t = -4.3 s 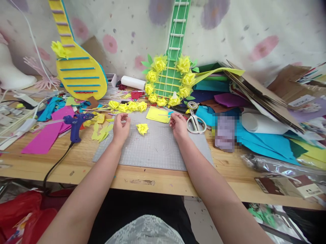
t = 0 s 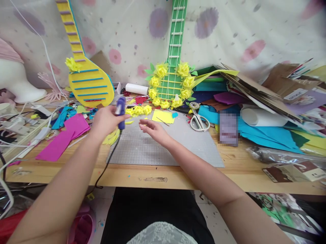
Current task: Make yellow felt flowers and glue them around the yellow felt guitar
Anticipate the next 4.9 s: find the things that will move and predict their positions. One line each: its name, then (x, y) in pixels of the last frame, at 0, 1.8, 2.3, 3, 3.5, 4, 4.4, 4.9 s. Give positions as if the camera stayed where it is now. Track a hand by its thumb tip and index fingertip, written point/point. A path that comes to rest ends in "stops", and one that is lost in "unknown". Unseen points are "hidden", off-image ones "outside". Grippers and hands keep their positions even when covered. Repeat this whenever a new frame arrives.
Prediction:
blue hot glue gun: hidden (175, 114) (175, 113) (172, 116) (168, 120) (163, 123) stops
yellow felt petal: hidden hidden (132, 121) (125, 118) (141, 123) (143, 121) stops
right hand: (140, 125)/(139, 123) (169, 118)/(166, 116) (170, 118)/(167, 117) (165, 121)/(166, 122) (162, 123)/(164, 126) (158, 127)/(160, 129) stops

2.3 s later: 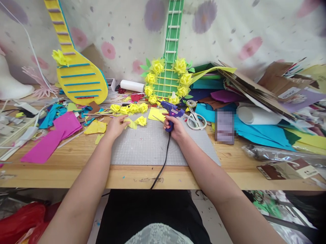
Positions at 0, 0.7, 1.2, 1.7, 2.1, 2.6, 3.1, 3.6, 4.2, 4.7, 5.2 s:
blue hot glue gun: (172, 111) (169, 114) (165, 118) (159, 121) (159, 122) (159, 122) (159, 121) (168, 114) (172, 112) (172, 112) (169, 114)
yellow felt petal: (127, 120) (120, 117) (136, 121) (139, 120) (139, 120) (139, 120) (140, 119) (137, 122) (128, 111) (133, 122) (134, 118)
left hand: (130, 123)/(128, 116) (122, 116)/(119, 110) (138, 123)/(131, 111) (139, 123)/(130, 112) (138, 122)/(129, 112) (139, 123)/(130, 112) (140, 124)/(133, 112) (140, 124)/(135, 114) (135, 114)/(129, 114) (138, 123)/(138, 122) (135, 119)/(136, 116)
right hand: (166, 117)/(163, 115) (161, 119)/(162, 121) (158, 122)/(160, 125) (154, 126)/(157, 128) (154, 126)/(156, 128) (154, 127)/(156, 128) (154, 126)/(156, 128) (163, 116)/(163, 123) (169, 111)/(166, 119) (169, 111)/(166, 119) (164, 116)/(162, 122)

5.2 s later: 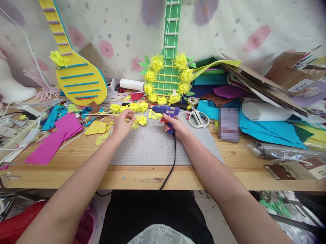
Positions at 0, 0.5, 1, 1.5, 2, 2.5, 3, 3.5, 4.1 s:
blue hot glue gun: (169, 112) (163, 117) (162, 118) (162, 118) (170, 112) stops
yellow felt petal: (133, 117) (140, 119) (141, 118) (141, 119) (136, 121) (134, 119) (136, 120) stops
left hand: (135, 118)/(135, 115) (137, 125)/(139, 126) (137, 125)/(140, 127) (138, 125)/(141, 127) (134, 123)/(135, 124) (134, 119)/(131, 116) (136, 121)/(132, 117) (139, 121)/(134, 117) (138, 119)/(132, 114)
right hand: (164, 114)/(162, 121) (157, 121)/(161, 126) (156, 123)/(161, 127) (156, 123)/(163, 128) (165, 113)/(165, 119) (167, 111)/(167, 117) stops

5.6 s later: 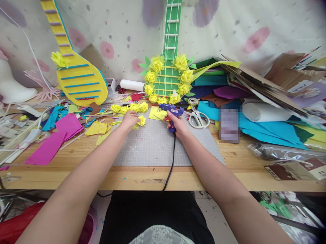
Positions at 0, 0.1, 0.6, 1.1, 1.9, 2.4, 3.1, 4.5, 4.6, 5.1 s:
blue hot glue gun: (172, 111) (172, 111) (172, 112) (172, 112) (172, 112) (163, 118) (162, 119) (167, 116) (168, 115) (169, 114)
yellow felt petal: hidden hidden hidden hidden (123, 113) (138, 119) (139, 118) (140, 119) (139, 120) (136, 118)
left hand: (141, 121)/(137, 114) (141, 120)/(137, 114) (143, 122)/(137, 114) (131, 121)/(129, 119) (125, 117)/(125, 117) (138, 122)/(135, 114) (140, 123)/(138, 115) (141, 123)/(136, 121) (141, 123)/(135, 123) (138, 123)/(134, 119)
right hand: (168, 111)/(167, 117) (167, 111)/(167, 117) (167, 111)/(167, 117) (167, 111)/(167, 117) (166, 112)/(166, 117) (156, 122)/(160, 127) (155, 123)/(160, 127) (159, 118)/(165, 125) (161, 117)/(165, 124) (162, 116)/(166, 123)

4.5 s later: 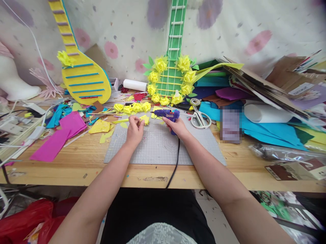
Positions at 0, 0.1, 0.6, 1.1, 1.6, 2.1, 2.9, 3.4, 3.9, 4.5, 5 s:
yellow felt petal: (143, 118) (142, 119) (139, 117) (137, 107) (143, 110) (139, 109) (142, 115) hidden hidden hidden hidden
left hand: (143, 122)/(139, 120) (144, 122)/(138, 122) (141, 122)/(137, 118) (140, 112)/(138, 111) (143, 114)/(143, 111) (142, 115)/(139, 111) (144, 119)/(142, 110) (144, 120)/(144, 112) (145, 121)/(144, 113) (143, 121)/(143, 114) (129, 119)/(130, 116)

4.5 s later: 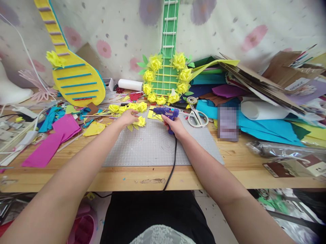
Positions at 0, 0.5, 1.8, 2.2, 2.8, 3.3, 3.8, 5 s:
blue hot glue gun: (169, 113) (169, 113) (167, 114) (160, 120) stops
yellow felt petal: hidden hidden (126, 113) (133, 119) (135, 120) stops
left hand: (140, 122)/(139, 115) (125, 120)/(125, 117) (127, 112)/(122, 112) (132, 117)/(129, 117) (133, 119)/(131, 118) stops
right hand: (161, 115)/(165, 122) (162, 114)/(165, 122) (159, 117)/(161, 122) (153, 124)/(156, 127) stops

